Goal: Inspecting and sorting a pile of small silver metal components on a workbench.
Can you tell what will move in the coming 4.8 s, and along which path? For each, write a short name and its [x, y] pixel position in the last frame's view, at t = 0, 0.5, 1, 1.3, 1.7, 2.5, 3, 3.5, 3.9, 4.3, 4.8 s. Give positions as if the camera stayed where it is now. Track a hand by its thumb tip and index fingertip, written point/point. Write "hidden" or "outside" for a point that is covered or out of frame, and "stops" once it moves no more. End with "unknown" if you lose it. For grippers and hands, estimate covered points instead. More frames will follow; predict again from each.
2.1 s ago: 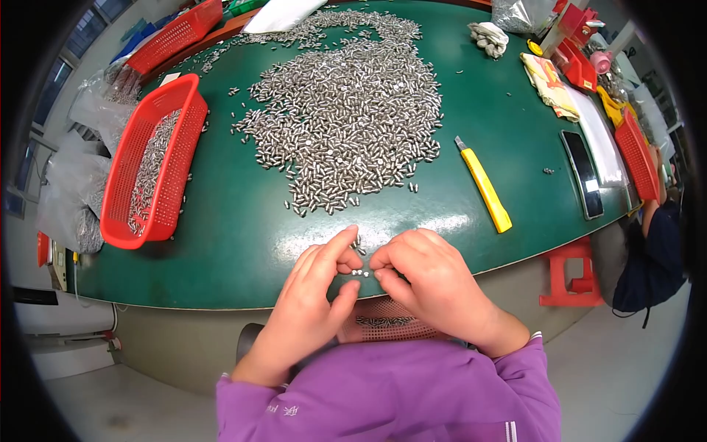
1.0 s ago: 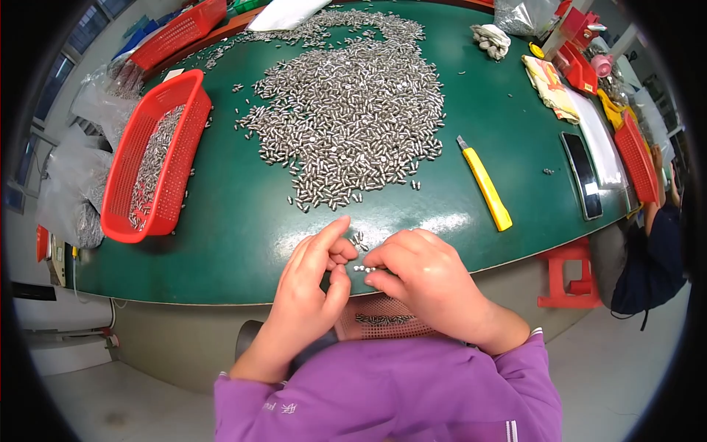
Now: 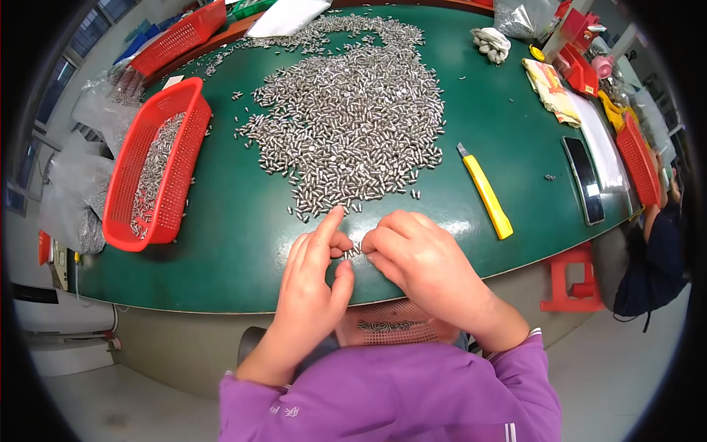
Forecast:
small bunch of silver metal components: [355, 250] [356, 256] [365, 265] [364, 264] [364, 266] [362, 270] [360, 273] [360, 272] [360, 272] [360, 272] hidden
left hand: [344, 263]/[339, 205] [341, 266]/[352, 218] [349, 273]/[364, 226] [348, 274]/[356, 220] [342, 271]/[352, 221] [351, 273]/[350, 226] [349, 281]/[349, 226] [336, 272]/[338, 218] [335, 271]/[332, 216] [327, 269]/[321, 211] [335, 239]/[338, 196]
right hand: [378, 262]/[370, 247] [374, 259]/[367, 247] [376, 275]/[389, 261] [379, 276]/[386, 261] [378, 271]/[385, 260] [372, 274]/[376, 266] [377, 275]/[383, 269] [380, 270]/[382, 266] [385, 273]/[379, 261] [368, 284]/[361, 266] [404, 285]/[399, 270]

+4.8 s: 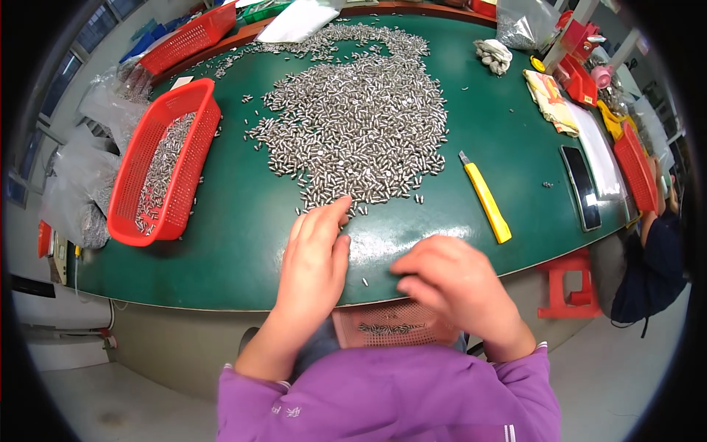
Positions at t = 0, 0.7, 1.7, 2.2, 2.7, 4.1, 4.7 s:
yellow utility knife: [486, 198] [486, 198] [427, 299] [414, 300] [414, 296] [492, 206] [492, 206]
single silver metal component: [366, 282] hidden [377, 264] [376, 264] [374, 263] hidden hidden
small bunch of silver metal components: hidden hidden hidden hidden hidden [353, 225] [360, 252]
left hand: [339, 241]/[344, 199] [328, 241]/[327, 205] [359, 268]/[362, 221] [359, 269]/[359, 228] [361, 269]/[359, 239] [342, 240]/[339, 194] [356, 260]/[361, 219]
right hand: [407, 286]/[402, 271] [404, 318]/[401, 300] [420, 326]/[419, 280] [409, 333]/[407, 278] [417, 333]/[404, 279] [372, 236]/[365, 217] [392, 256]/[382, 241]

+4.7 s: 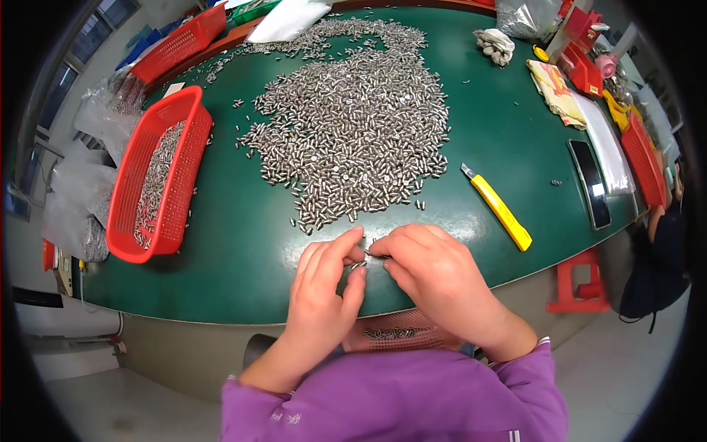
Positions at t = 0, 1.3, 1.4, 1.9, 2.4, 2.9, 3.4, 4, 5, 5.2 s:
small bunch of silver metal components: [360, 262] [366, 272] [367, 272] [368, 270] [365, 266] [347, 269] hidden hidden hidden hidden
left hand: [356, 269]/[360, 227] [355, 274]/[366, 230] [355, 274]/[365, 230] [354, 276]/[361, 234] [354, 274]/[355, 233] [337, 272]/[337, 230] [338, 269]/[331, 225] [340, 262]/[320, 217] [347, 268]/[338, 214] [348, 267]/[337, 211]
right hand: [394, 265]/[383, 250] [380, 280]/[388, 272] [380, 281]/[388, 272] [386, 282]/[387, 270] [378, 276]/[377, 265] [364, 273]/[367, 265] [361, 274]/[359, 261] [358, 270]/[355, 259] [400, 327]/[397, 313] [391, 292]/[385, 276]

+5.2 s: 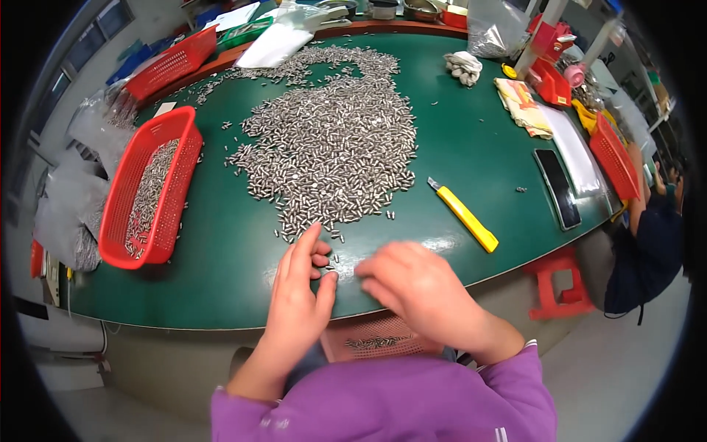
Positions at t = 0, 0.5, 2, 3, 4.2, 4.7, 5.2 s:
small bunch of silver metal components: [333, 265] [343, 264] [342, 273] [344, 273] [345, 275] [346, 273] hidden
left hand: [329, 275]/[317, 223] [335, 271]/[333, 224] [332, 277]/[325, 225] [336, 278]/[326, 228] [333, 283]/[333, 234] [312, 278]/[314, 228] [307, 259]/[288, 213]
right hand: [368, 295]/[362, 280] [361, 264]/[355, 255] [353, 277]/[354, 265] [358, 277]/[359, 266] [356, 278]/[354, 267] [356, 279]/[350, 261] [396, 277]/[392, 256]

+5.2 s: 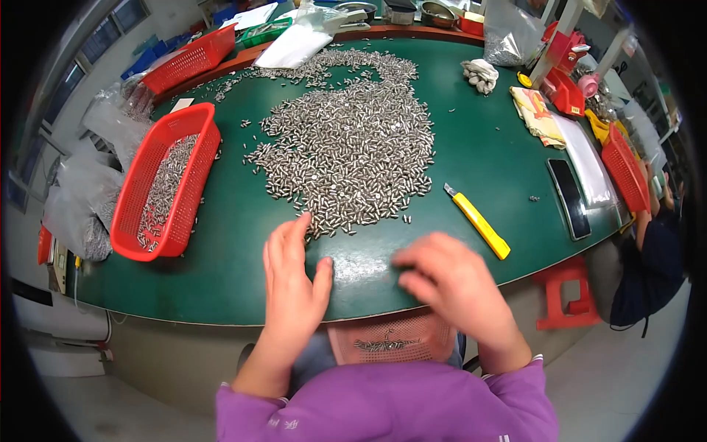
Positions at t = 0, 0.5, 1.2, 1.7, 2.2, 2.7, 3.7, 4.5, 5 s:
left hand: [320, 260]/[303, 214] [347, 247]/[339, 214] [362, 280]/[363, 234] [335, 288]/[341, 242] [354, 283]/[360, 233] [353, 285]/[360, 239] [352, 283]/[353, 228] [358, 288]/[357, 233] [357, 284]/[356, 240]
right hand: [408, 281]/[404, 260] [378, 237]/[373, 202] [395, 271]/[389, 253] [388, 271]/[390, 259] [381, 280]/[375, 267] [380, 278]/[376, 268] [378, 284]/[379, 274] [380, 283]/[378, 268] [379, 281]/[376, 268]

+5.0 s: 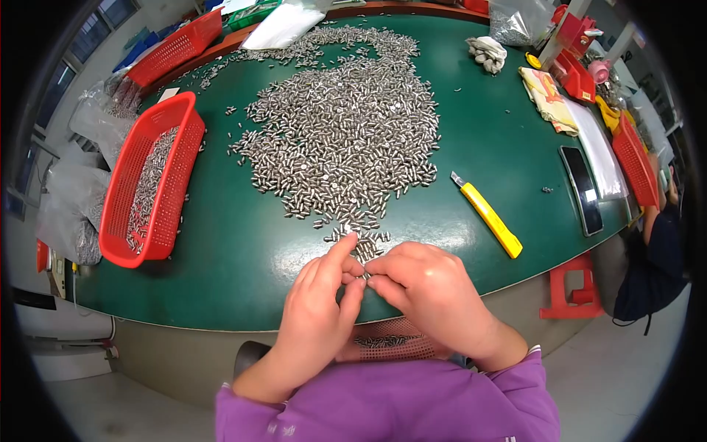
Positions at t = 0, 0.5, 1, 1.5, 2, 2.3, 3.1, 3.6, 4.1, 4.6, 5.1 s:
small bunch of silver metal components: hidden hidden hidden hidden [369, 260] [367, 267] [373, 275] [373, 277] [364, 279] stops
left hand: [355, 283]/[353, 236] [358, 288]/[362, 242] [350, 292]/[352, 234] [333, 284]/[327, 228] [360, 266]/[370, 229] [353, 271]/[362, 234] [359, 281]/[353, 220] [361, 283]/[353, 222] [352, 278]/[348, 225] [354, 284]/[356, 231] [354, 287]/[355, 232]
right hand: [379, 281]/[376, 268] [379, 290]/[384, 281] [383, 294]/[381, 277] [380, 304]/[378, 294] [380, 269]/[374, 247] [378, 273]/[373, 261] [384, 280]/[383, 266] [380, 286]/[381, 271] [373, 284]/[376, 275] [375, 286]/[378, 276] [378, 289]/[375, 279]

